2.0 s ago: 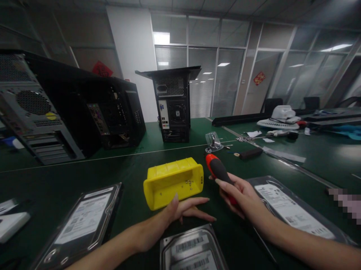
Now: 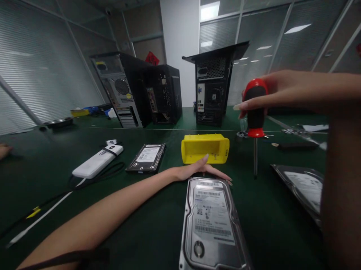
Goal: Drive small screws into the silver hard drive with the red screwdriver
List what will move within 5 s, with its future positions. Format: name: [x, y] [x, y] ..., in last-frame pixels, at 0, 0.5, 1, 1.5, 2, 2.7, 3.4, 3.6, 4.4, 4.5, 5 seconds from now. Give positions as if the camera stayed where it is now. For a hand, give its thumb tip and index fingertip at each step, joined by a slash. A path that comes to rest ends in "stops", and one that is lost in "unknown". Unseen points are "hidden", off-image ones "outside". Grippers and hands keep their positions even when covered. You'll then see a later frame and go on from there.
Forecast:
red and black screwdriver: [256, 120] [247, 124] [247, 126] [244, 129] [244, 129] [242, 130] [246, 133] [243, 131] [244, 128] [244, 129] [247, 130]
small dark screw: [256, 177] [228, 173] [230, 177] [232, 177] [234, 176] [235, 176] [237, 176] stops
right hand: [242, 107]/[244, 108] [245, 117]/[238, 107] [246, 119]/[237, 110] [241, 122]/[232, 112] [240, 123]/[232, 112] [237, 123]/[229, 111] [248, 123]/[227, 108] [247, 121]/[225, 105] [233, 102]/[223, 113] [234, 99]/[226, 112] [248, 88]/[230, 105]

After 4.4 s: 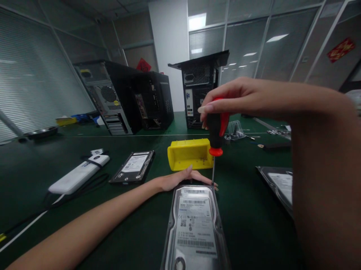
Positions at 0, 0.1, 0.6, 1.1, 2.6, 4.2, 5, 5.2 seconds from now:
right hand: [202, 113]/[199, 122] [203, 110]/[202, 121] [216, 99]/[205, 114] [207, 104]/[192, 100] [204, 105]/[197, 112] unknown

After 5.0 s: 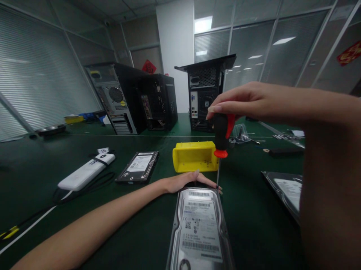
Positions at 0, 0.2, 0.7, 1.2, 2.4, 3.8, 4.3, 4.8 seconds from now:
red and black screwdriver: [222, 140] [222, 140] [230, 141] [228, 141] hidden [230, 142] [221, 140] [224, 143]
left hand: [198, 168]/[220, 188] [199, 169]/[220, 187] [199, 170]/[221, 188] [199, 163]/[221, 186] [198, 161]/[218, 182] [197, 160]/[218, 184] [198, 163]/[218, 184] [198, 164]/[218, 185]
right hand: [211, 110]/[208, 118] [211, 110]/[207, 118] [224, 109]/[218, 119] [223, 109]/[214, 118] unknown

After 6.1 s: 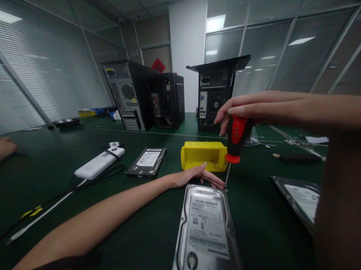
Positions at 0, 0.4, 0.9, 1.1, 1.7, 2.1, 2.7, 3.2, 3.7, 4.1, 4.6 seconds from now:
red and black screwdriver: [235, 144] [238, 144] [237, 141] [237, 141] [238, 142] [237, 142] [239, 145] [237, 142] [239, 142] [240, 142] [242, 141]
left hand: [206, 162]/[224, 186] [206, 161]/[225, 185] [207, 161]/[225, 186] [207, 161]/[224, 185] [207, 161]/[225, 184] [207, 161]/[225, 185] [208, 161]/[225, 185] [208, 161]/[225, 185] [201, 154]/[208, 160] [202, 156]/[208, 164] [204, 162]/[208, 160]
right hand: [237, 112]/[219, 115] [233, 113]/[219, 118] [228, 107]/[220, 120] [233, 104]/[221, 115] [232, 113]/[221, 119] [229, 113]/[215, 118] [243, 124]/[221, 110] [237, 108]/[222, 108] [240, 113]/[221, 114] [243, 115]/[223, 113] [242, 112]/[224, 114]

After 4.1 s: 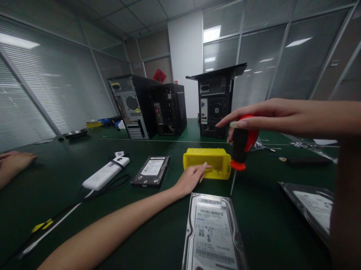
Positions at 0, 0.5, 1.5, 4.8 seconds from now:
red and black screwdriver: [240, 151] [242, 150] [239, 149] [229, 139]
left hand: [205, 164]/[212, 171] [207, 169]/[212, 167] [218, 182]/[221, 170] [213, 177]/[212, 173]
right hand: [241, 125]/[223, 123] [240, 123]/[224, 123] [232, 125]/[220, 124] [237, 138]/[228, 125]

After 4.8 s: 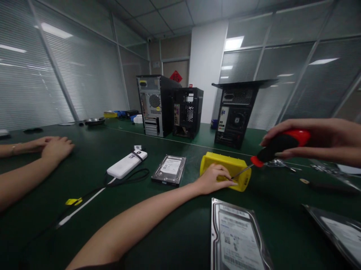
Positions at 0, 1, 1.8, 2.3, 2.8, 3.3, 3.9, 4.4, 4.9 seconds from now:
red and black screwdriver: [269, 152] [265, 151] [263, 151] [262, 152] [259, 152] [256, 153] [258, 153] [247, 159] [238, 160]
small dark screw: [231, 178] [229, 177] [228, 178] [232, 181] [230, 181] [231, 182] [221, 194] [210, 203] [217, 205]
left hand: [235, 186]/[233, 182] [233, 181]/[230, 177] [233, 182]/[230, 179] [233, 187]/[231, 183] [233, 187]/[230, 183] [233, 187]/[231, 183] [218, 203]/[216, 193] [216, 209]/[214, 205] [212, 212]/[214, 192]
right hand: [283, 153]/[267, 138] [279, 149]/[261, 131] unknown

